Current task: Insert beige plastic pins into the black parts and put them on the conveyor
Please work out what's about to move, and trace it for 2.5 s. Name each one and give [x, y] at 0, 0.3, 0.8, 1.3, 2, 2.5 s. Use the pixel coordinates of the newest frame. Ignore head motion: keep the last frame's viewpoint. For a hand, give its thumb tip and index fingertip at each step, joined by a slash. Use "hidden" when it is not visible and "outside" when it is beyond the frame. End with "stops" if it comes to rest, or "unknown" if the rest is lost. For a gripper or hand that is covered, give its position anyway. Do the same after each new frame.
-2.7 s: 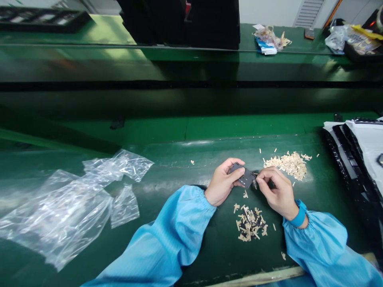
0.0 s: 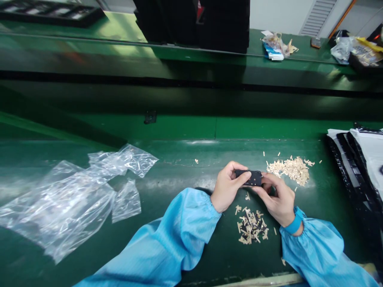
left hand: [251, 173]/[245, 171] [251, 175]/[246, 172] [253, 176]/[247, 174] [254, 175]/[247, 173] [254, 182]/[249, 181] [254, 185]/[252, 185]
right hand: [255, 186]/[260, 175] [254, 189]/[260, 175] [254, 192]/[259, 177] [254, 191]/[261, 177] [263, 185]/[266, 179] [264, 187]/[262, 184]

